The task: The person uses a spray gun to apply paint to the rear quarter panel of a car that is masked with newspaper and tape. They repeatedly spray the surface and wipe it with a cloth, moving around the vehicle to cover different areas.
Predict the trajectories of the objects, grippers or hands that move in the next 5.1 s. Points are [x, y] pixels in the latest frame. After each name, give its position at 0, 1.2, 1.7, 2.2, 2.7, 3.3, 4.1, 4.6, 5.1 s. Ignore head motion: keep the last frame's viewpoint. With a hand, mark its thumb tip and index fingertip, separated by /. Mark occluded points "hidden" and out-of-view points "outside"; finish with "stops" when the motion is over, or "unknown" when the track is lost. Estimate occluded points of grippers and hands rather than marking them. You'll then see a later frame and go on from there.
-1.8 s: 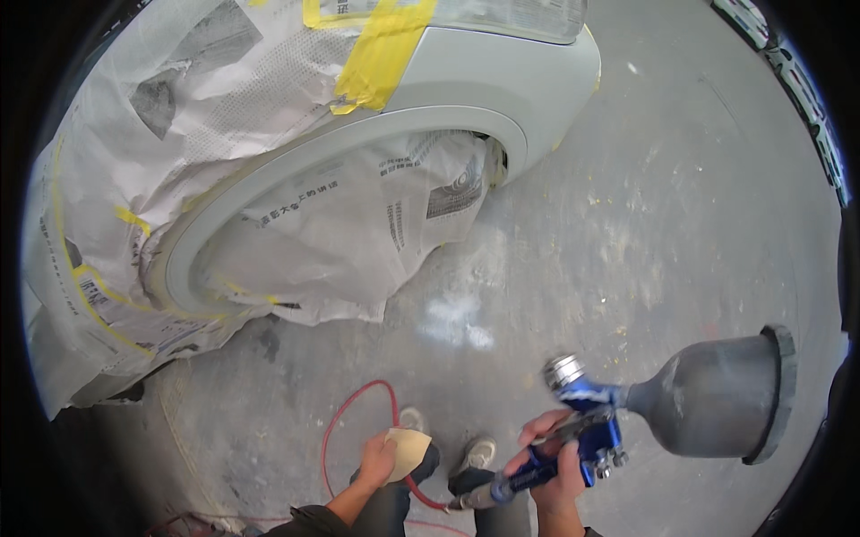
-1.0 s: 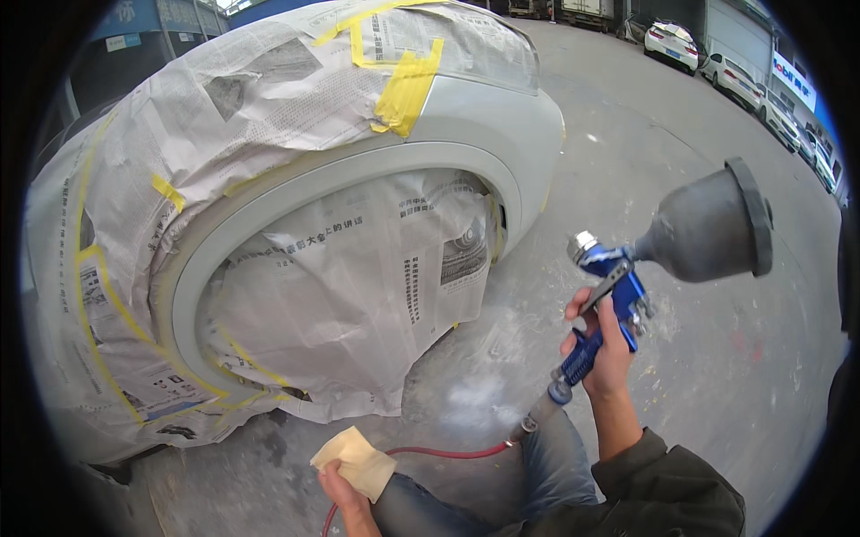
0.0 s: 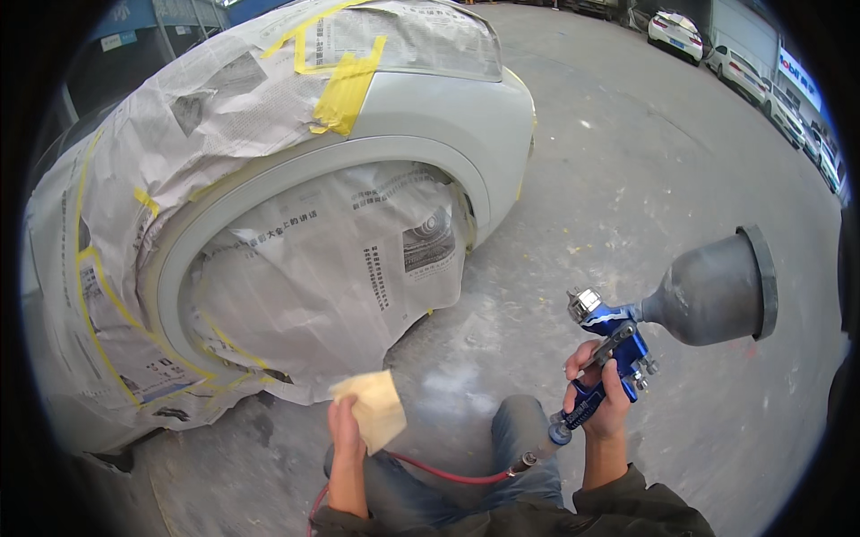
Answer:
blue spray gun with grey cup: [623, 329] [615, 321] [627, 341] [598, 342] [604, 343] [605, 342] [608, 339] stops
pale yellow cloth: [374, 408] [454, 353] [466, 354] [439, 355] [437, 351] [435, 352] [434, 354] [437, 358] [439, 360]
left hand: [350, 397]/[357, 389] [446, 337]/[443, 338] [466, 334]/[449, 339] [440, 330]/[432, 335] [433, 335]/[426, 333] [432, 338]/[425, 334] [429, 338]/[426, 330] [433, 337]/[430, 332] [436, 340]/[435, 332]
right hand: [618, 354]/[584, 353] [610, 355]/[578, 353] [610, 368]/[578, 366] [575, 380]/[554, 366] [583, 380]/[564, 363] [585, 380]/[566, 364] [589, 377]/[571, 362] [592, 380]/[574, 354] [595, 380]/[574, 354]

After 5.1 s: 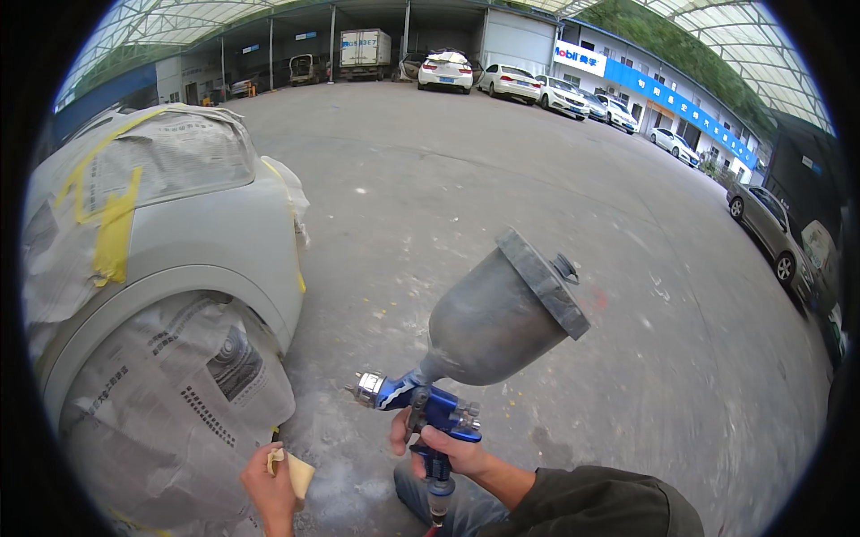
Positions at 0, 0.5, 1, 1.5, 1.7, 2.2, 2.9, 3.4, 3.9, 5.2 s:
blue spray gun with grey cup: [423, 389] [428, 380] [416, 352] [371, 331] [371, 335] [380, 360] [375, 361] [372, 363] [376, 363] [337, 345]
pale yellow cloth: [294, 473] [296, 473] [288, 488] [180, 423] [182, 390] [193, 349] [182, 335] [204, 325] [173, 339] [272, 495]
left hand: [280, 456]/[276, 449] [281, 458]/[278, 450] [284, 470]/[273, 455] [224, 396]/[222, 373] [229, 359]/[227, 338] [239, 316]/[244, 291] [163, 330]/[165, 294] [191, 317]/[189, 285] [157, 329]/[145, 299] [261, 511]/[262, 499]
right hand: [424, 430]/[395, 416] [430, 419]/[402, 418] [418, 380]/[393, 392] [375, 357]/[349, 339] [375, 358]/[348, 360] [379, 374]/[368, 366] [378, 383]/[354, 392] [375, 385]/[354, 396] [379, 386]/[360, 394] [340, 381]/[326, 391]

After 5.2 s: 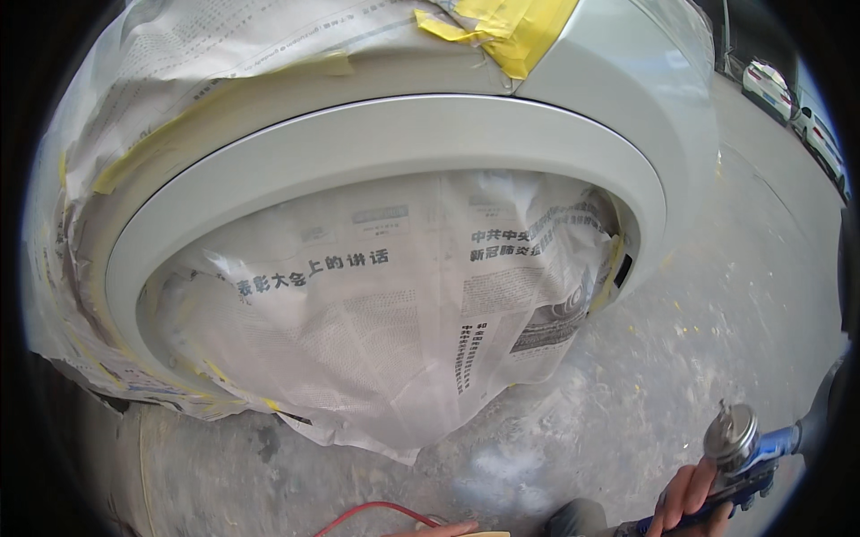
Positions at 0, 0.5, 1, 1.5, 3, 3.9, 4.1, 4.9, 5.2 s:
blue spray gun with grey cup: [769, 454] [760, 448] [764, 475] [796, 454] hidden hidden hidden hidden hidden
pale yellow cloth: [486, 533] [413, 515] [395, 528] outside outside outside outside [441, 536] [445, 536]
left hand: outside/[465, 524] outside outside [360, 533]/[377, 526] [382, 518]/[396, 504] [405, 521]/[414, 510] [407, 520]/[416, 511] [418, 517]/[427, 507] [425, 519]/[433, 508]
right hand: [737, 502]/[702, 489] [736, 491]/[707, 473] [730, 520]/[695, 500] [772, 490]/[746, 479] unknown

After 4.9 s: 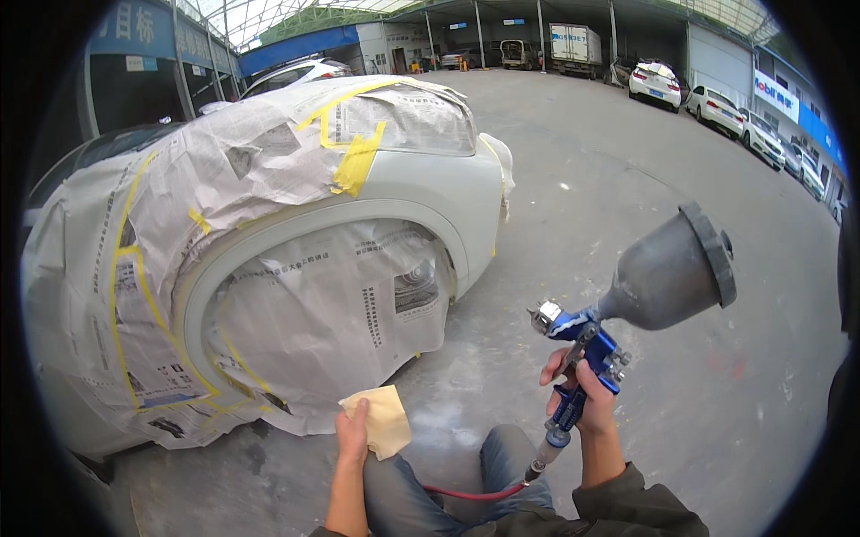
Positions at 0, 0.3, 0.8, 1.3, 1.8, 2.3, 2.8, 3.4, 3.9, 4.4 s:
blue spray gun with grey cup: [591, 329] [608, 306] [605, 341] [602, 360] [596, 374] [595, 371] [600, 366] [590, 363] [569, 347] [581, 333]
pale yellow cloth: [382, 420] [383, 418] [384, 421] [380, 424] [373, 423] [378, 422] [379, 423] [393, 416] [398, 410] [403, 402]
left hand: [363, 401]/[368, 400] [366, 400]/[371, 400] [366, 402]/[372, 401] [359, 404]/[363, 402] [355, 400]/[359, 399] [359, 401]/[362, 399] [362, 403]/[365, 401] [377, 398]/[385, 402] [382, 393]/[390, 396] [385, 387]/[391, 388]
right hand: [583, 360]/[559, 356] [604, 335]/[574, 339] [601, 363]/[583, 365] [591, 378]/[579, 377] [582, 387]/[571, 387] [584, 387]/[573, 386] [585, 387]/[572, 382] [580, 390]/[563, 386] [560, 376]/[542, 377] [567, 360]/[549, 364]

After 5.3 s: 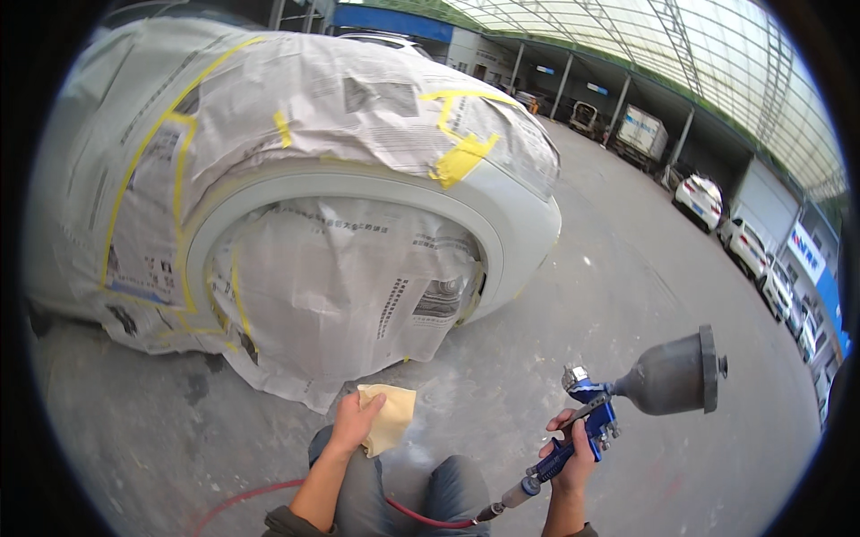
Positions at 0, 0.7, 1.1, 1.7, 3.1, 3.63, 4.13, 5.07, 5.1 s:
blue spray gun with grey cup: [601, 400] [588, 406] [587, 403] [598, 392] [577, 335] [574, 358] [565, 367] [547, 381] [529, 382]
pale yellow cloth: [388, 416] [374, 419] [369, 419] [369, 431] [259, 413] [286, 410] [292, 421] [194, 437] [188, 435]
red air hose: [419, 518] [419, 518] [419, 518] [419, 518] [336, 463] [371, 457] [375, 458] [271, 461] [264, 458]
left hand: [382, 397]/[383, 396] [372, 401]/[372, 396] [367, 401]/[367, 396] [362, 410]/[366, 413] [266, 421]/[271, 414] [287, 415]/[298, 403] [292, 424]/[302, 411] [202, 434]/[204, 418] [196, 430]/[197, 415]
right hand: [582, 420]/[566, 417] [567, 426]/[554, 414] [575, 421]/[557, 410] [588, 409]/[568, 401] [564, 349]/[548, 342] [575, 371]/[550, 366] [553, 379]/[536, 380] [526, 409]/[510, 402] [506, 407]/[491, 400]

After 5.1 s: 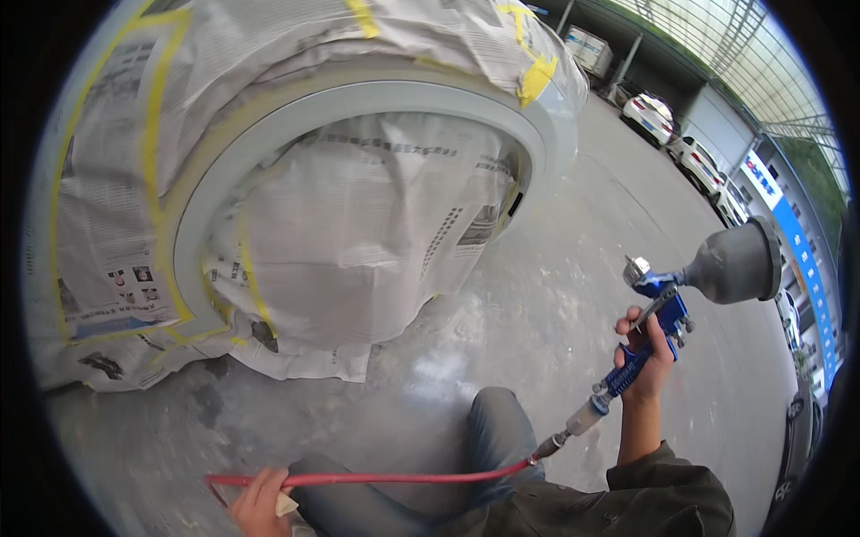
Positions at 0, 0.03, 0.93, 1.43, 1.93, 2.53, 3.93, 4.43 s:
blue spray gun with grey cup: [671, 291] [666, 295] [603, 382] [640, 482] [559, 476] [427, 442] hidden hidden
pale yellow cloth: [285, 505] [273, 505] [209, 465] [186, 447] [189, 490] [184, 532] [248, 531] [255, 533]
red air hose: [390, 478] [378, 478] [315, 456] [288, 467] [259, 494] [248, 534] [173, 532] outside
left hand: [289, 494]/[281, 474] [277, 493]/[268, 473] [190, 445]/[187, 433] [191, 446]/[192, 434] [198, 484]/[188, 471] [192, 528]/[183, 516] [247, 534]/[245, 524] outside/[254, 531]
right hand: [657, 319]/[638, 317] [650, 322]/[630, 318] [580, 400]/[572, 381] [597, 494]/[601, 468] [522, 502]/[496, 471] [402, 486]/[392, 457] [677, 384]/[662, 364] unknown

